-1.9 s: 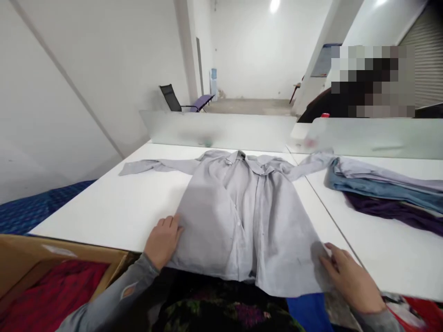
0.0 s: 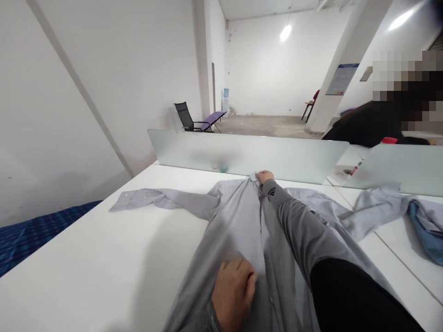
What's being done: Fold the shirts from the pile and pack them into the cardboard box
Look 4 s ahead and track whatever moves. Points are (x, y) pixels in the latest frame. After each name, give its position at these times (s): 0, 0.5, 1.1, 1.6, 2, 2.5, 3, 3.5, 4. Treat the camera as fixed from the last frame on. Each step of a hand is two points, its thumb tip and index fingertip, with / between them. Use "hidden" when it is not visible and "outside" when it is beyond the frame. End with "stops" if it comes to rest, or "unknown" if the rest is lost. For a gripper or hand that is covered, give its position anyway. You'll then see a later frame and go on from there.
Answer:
grey button-up shirt: (255, 249) (256, 254) (274, 298) (286, 320) (292, 325) (282, 292) (272, 269) (264, 262) (262, 258)
left hand: (251, 276)/(253, 279) (253, 276)/(254, 280) (242, 258)/(242, 266) (237, 257)/(238, 262) (232, 241)/(233, 236) outside outside (242, 228)/(246, 223) (215, 183)/(214, 183)
right hand: (255, 173)/(257, 175) (255, 177)/(258, 180) (260, 250)/(267, 251) outside outside (316, 224)/(306, 212) unknown

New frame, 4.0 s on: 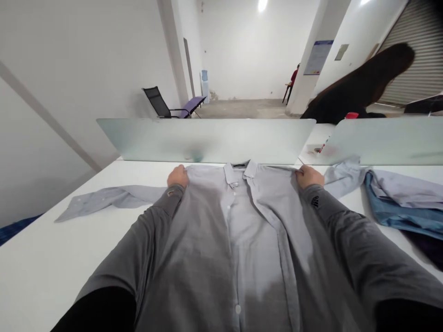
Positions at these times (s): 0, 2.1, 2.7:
grey button-up shirt: (239, 242) (253, 270) (248, 274)
left hand: (187, 173)/(186, 173) (271, 245)/(252, 226) outside
right hand: (294, 174)/(295, 175) (297, 220)/(296, 209) (297, 218)/(296, 208)

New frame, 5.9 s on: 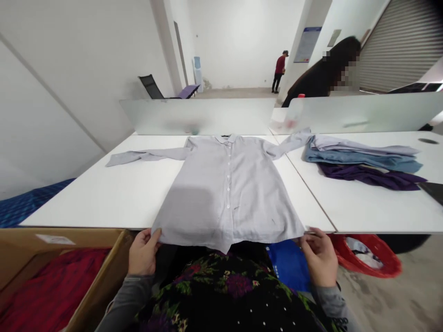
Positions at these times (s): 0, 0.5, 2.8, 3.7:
left hand: (161, 229)/(156, 230) (159, 238)/(153, 240) (238, 163)/(237, 157) (238, 158)/(235, 162)
right hand: (300, 236)/(308, 229) (314, 235)/(315, 230) (314, 120)/(311, 122) (270, 157)/(269, 160)

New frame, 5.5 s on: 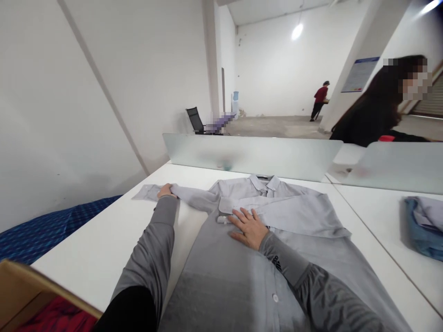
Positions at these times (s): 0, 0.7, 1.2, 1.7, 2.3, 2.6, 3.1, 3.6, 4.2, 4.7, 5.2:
grey button-up shirt: (263, 254) (268, 254) (269, 258) (267, 259) (266, 255) (266, 255) (268, 256) (270, 269) (277, 298) (275, 302) outside

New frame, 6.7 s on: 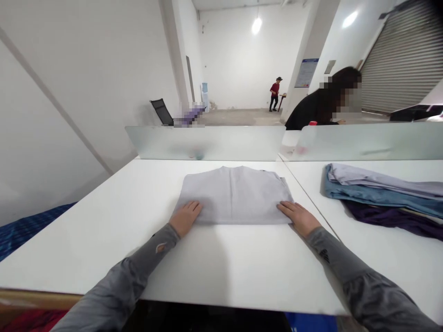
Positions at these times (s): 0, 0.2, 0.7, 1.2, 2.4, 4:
grey button-up shirt: (233, 196) (233, 212) (236, 227) (227, 222) (224, 263) (153, 296)
left hand: (190, 217)/(202, 209) (182, 226)/(198, 218) (226, 237)/(228, 221) (236, 258)/(236, 235) (152, 300)/(164, 297) outside/(88, 303)
right hand: (295, 221)/(278, 208) (301, 242)/(283, 226) (315, 237)/(310, 234) (253, 209)/(252, 199) (236, 266)/(229, 264) (184, 259)/(183, 248)

